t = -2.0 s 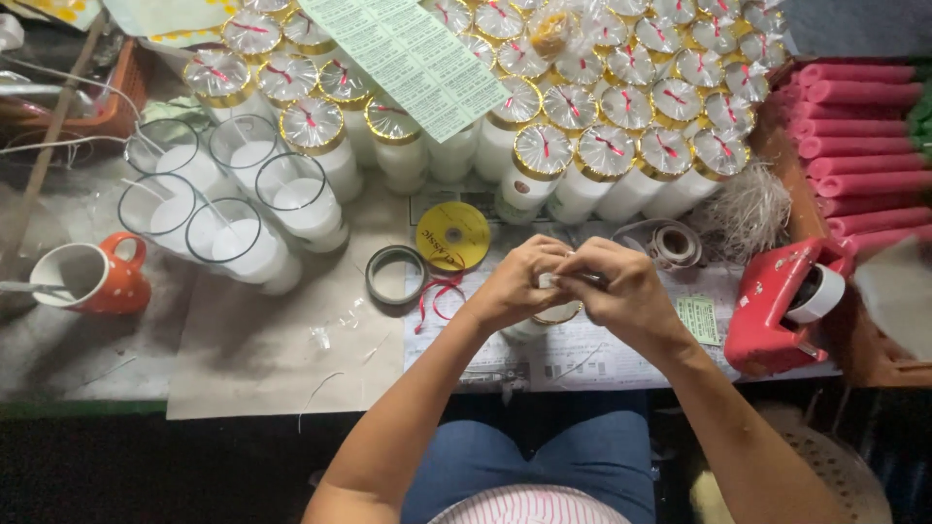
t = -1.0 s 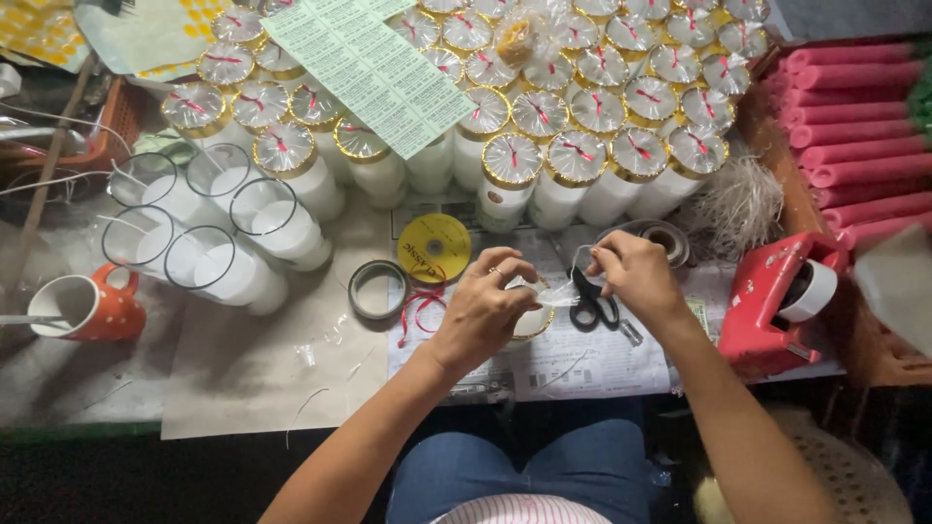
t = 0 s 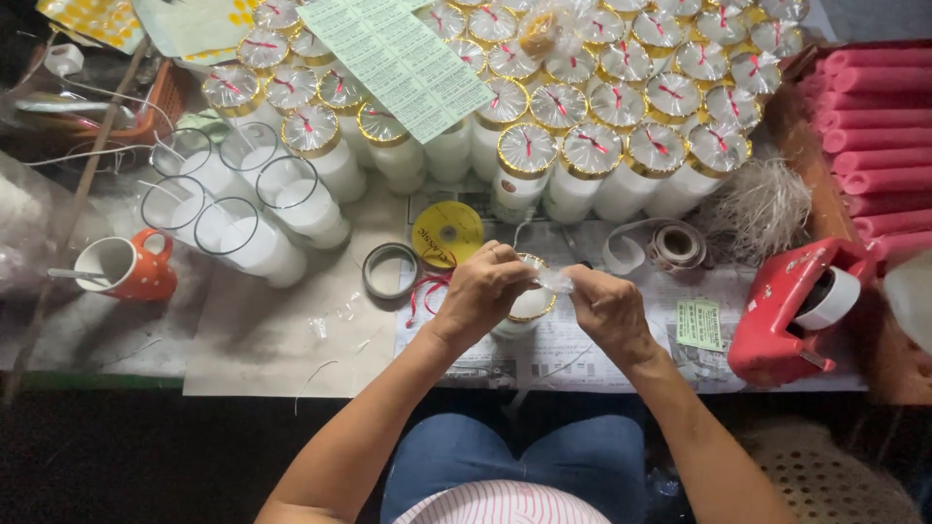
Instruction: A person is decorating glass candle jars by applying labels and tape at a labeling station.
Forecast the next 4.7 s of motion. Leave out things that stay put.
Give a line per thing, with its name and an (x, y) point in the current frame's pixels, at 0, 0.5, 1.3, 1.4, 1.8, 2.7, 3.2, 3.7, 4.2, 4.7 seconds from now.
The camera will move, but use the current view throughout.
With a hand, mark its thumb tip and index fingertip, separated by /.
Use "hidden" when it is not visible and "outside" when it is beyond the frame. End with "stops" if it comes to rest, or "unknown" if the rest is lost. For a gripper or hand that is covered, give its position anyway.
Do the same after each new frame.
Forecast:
plastic-wrapped candle jar with gold rim: (524, 303) (549, 317) (530, 301) (566, 272) (677, 449) (531, 302) (533, 299) (529, 304) (536, 293) (541, 306)
left hand: (535, 275)/(535, 285) (579, 292)/(579, 304) (571, 269)/(581, 284) (607, 263)/(616, 277) (728, 350)/(731, 346) (529, 271)/(535, 273) (537, 268)/(530, 278) (528, 273)/(514, 272) (512, 269)/(497, 272) (499, 277)/(503, 276)
right hand: (570, 279)/(567, 291) (540, 352)/(550, 371) (589, 333)/(569, 339) (584, 338)/(567, 356) (589, 335)/(579, 333) (567, 250)/(555, 275) (535, 311)/(528, 328) (516, 315)/(512, 318) (497, 314)/(500, 323) (495, 247)/(497, 258)

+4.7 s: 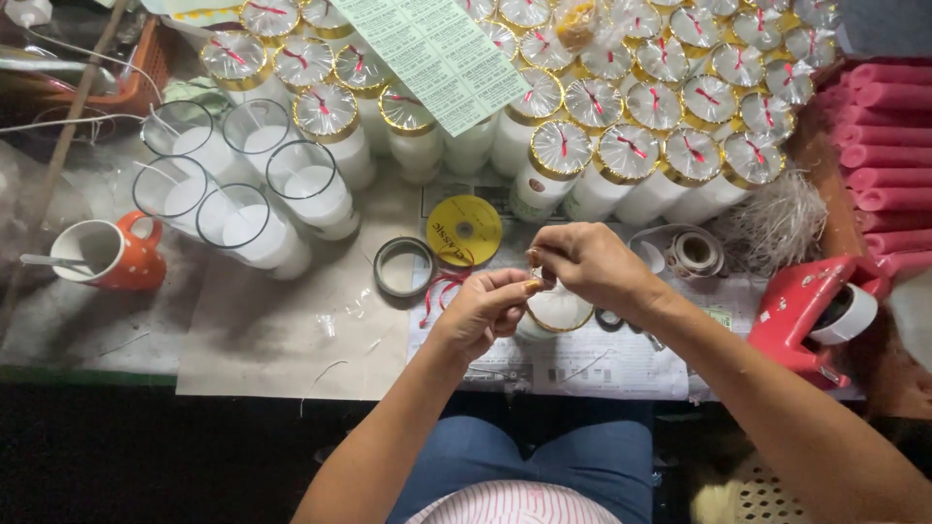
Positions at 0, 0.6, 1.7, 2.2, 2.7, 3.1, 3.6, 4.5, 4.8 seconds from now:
black scissors: (612, 316) (612, 316) (612, 316) (606, 291) (590, 395) (570, 347) (605, 310) stops
thin red ribbon: (440, 294) (440, 294) (440, 294) (440, 294) (440, 294) (440, 294) (440, 294) (542, 337) (570, 306)
left hand: (535, 283)/(537, 282) (530, 275)/(534, 272) (541, 323)/(540, 328) (536, 260)/(532, 266) (546, 267)/(547, 273) (528, 288)/(528, 295) (377, 320)/(398, 307) (515, 346)/(524, 342) (553, 300)/(548, 294)
right hand: (533, 252)/(534, 264) (538, 234)/(535, 236) (592, 231)/(598, 235) (606, 305)/(613, 282) (620, 435)/(567, 394) (588, 380)/(553, 346) (609, 322)/(613, 303) (538, 344)/(538, 335) (595, 314)/(593, 315)

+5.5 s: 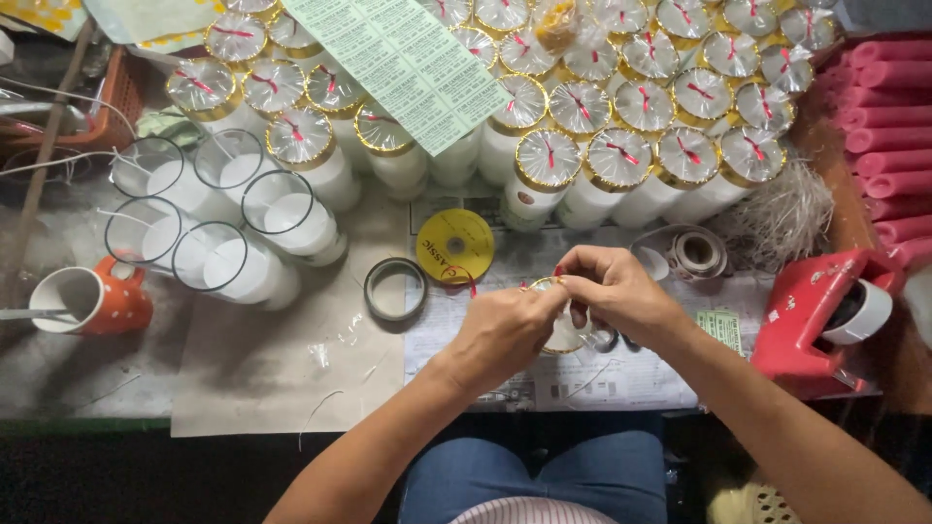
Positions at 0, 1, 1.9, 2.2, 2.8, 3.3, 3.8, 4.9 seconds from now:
plastic-wrapped candle jar with gold rim: (558, 323) (551, 322) (551, 328) (555, 328) (554, 322) (551, 323) (542, 303) (536, 305)
black scissors: (609, 333) (609, 333) (609, 333) (609, 333) (609, 333) (609, 333) (606, 311) (561, 391)
thin red ribbon: (558, 279) (555, 277) (554, 278) (556, 278) (552, 262) (551, 308) (537, 297) (520, 292)
left hand: (551, 314)/(554, 309) (555, 310)/(551, 313) (547, 300)/(545, 300) (545, 300)/(542, 307) (540, 314)/(543, 323) (555, 351)/(566, 286) (580, 337)/(525, 260) (514, 285)/(512, 292)
right hand: (560, 286)/(555, 287) (557, 298)/(553, 291) (555, 298)/(549, 292) (551, 293)/(545, 284) (543, 267)/(540, 261) (591, 300)/(590, 287) (620, 320)/(626, 304) (567, 379)/(540, 367)

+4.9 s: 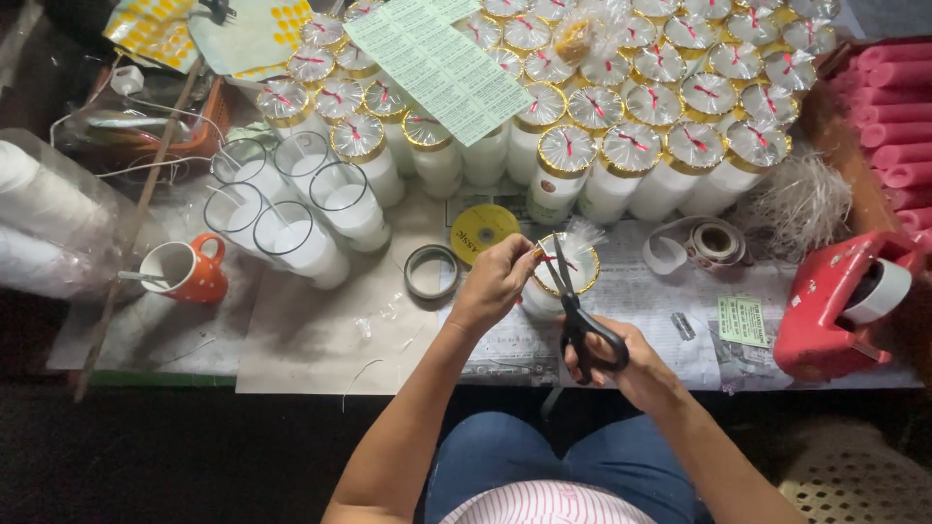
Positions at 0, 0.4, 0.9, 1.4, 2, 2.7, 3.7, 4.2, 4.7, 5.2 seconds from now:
plastic-wrapped candle jar with gold rim: (559, 274) (559, 274) (563, 277) (560, 279) (564, 274) (564, 274) (503, 174) (507, 161) stops
black scissors: (577, 317) (585, 310) (671, 307) (628, 275) (661, 307) (650, 293) stops
thin red ribbon: (545, 259) (527, 253) (494, 299) stops
yellow ribbon spool: (485, 234) (485, 234) (485, 234) (485, 234) (485, 234) (494, 234) (485, 263) stops
left hand: (539, 253)/(538, 261) (525, 252)/(525, 252) (590, 247)/(582, 241) (587, 241)/(593, 240) (548, 337)/(522, 308) (515, 236)/(507, 200) (536, 194)/(482, 149) (534, 178)/(484, 140) (521, 244)/(486, 198) (531, 337)/(532, 321)
right hand: (587, 334)/(564, 331) (585, 341)/(578, 325) (665, 357)/(664, 292) (638, 302)/(624, 254) (675, 333)/(674, 311) (575, 327)/(587, 273) (542, 265)/(564, 205) (583, 347)/(580, 319) (675, 376)/(666, 355) (620, 350)/(625, 350)

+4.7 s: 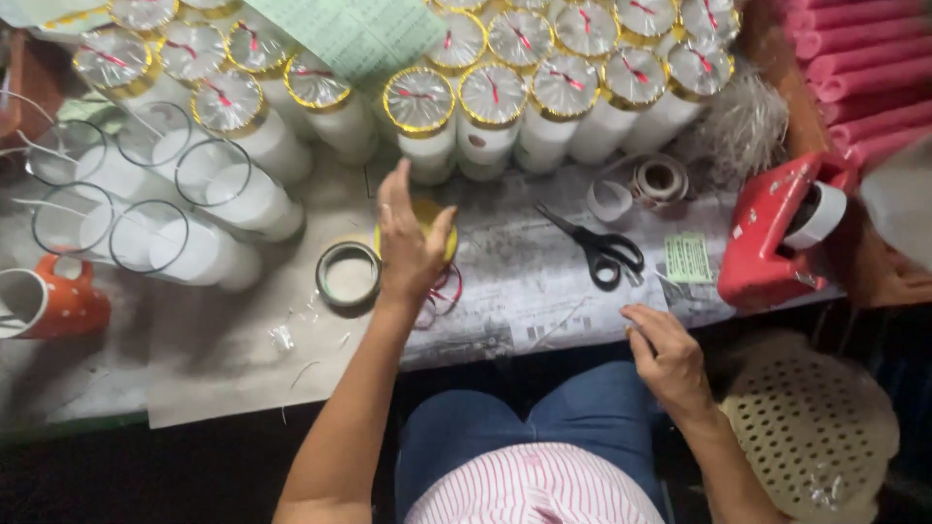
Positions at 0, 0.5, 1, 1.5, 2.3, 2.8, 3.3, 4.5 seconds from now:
black scissors: (597, 246) (597, 246) (597, 246) (597, 246) (597, 246) (591, 252) (659, 316) (694, 297)
open glass jar with white candle: (178, 243) (178, 243) (178, 243) (178, 243) (198, 255) (338, 284) (530, 234) (530, 239)
left hand: (455, 212)/(407, 164) (480, 315)/(479, 298) (413, 314)/(411, 300) (365, 325)/(362, 311) (241, 253)/(149, 284) (392, 303)/(311, 262) (534, 286)/(500, 213) (437, 290)/(422, 293)
right hand: (630, 329)/(620, 310) (573, 308)/(578, 307) (531, 324)/(532, 303) (522, 323)/(523, 315) (651, 251)/(646, 236) (623, 266)/(617, 254) (655, 325)/(652, 263) (653, 289)/(645, 254)

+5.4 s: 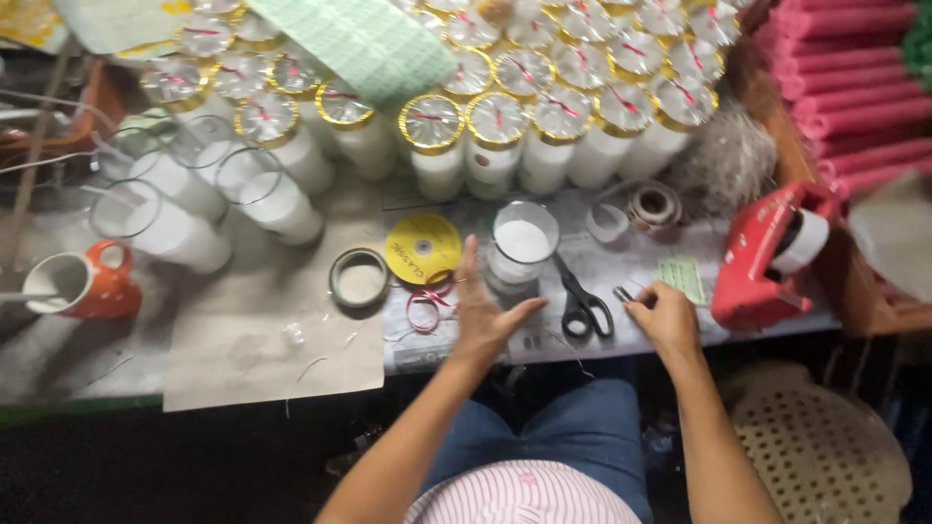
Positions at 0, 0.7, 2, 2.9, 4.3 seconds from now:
open glass jar with white candle: (520, 246) (462, 274) (533, 326) (535, 321) (496, 353)
left hand: (538, 302)/(469, 240) (419, 272)/(479, 235) (533, 388)/(526, 271) (532, 366)/(529, 271) (457, 312)/(540, 314)
right hand: (628, 306)/(638, 300) (642, 293)/(638, 285) (566, 292)/(583, 307) (589, 308)/(590, 316) (557, 307)/(541, 310)

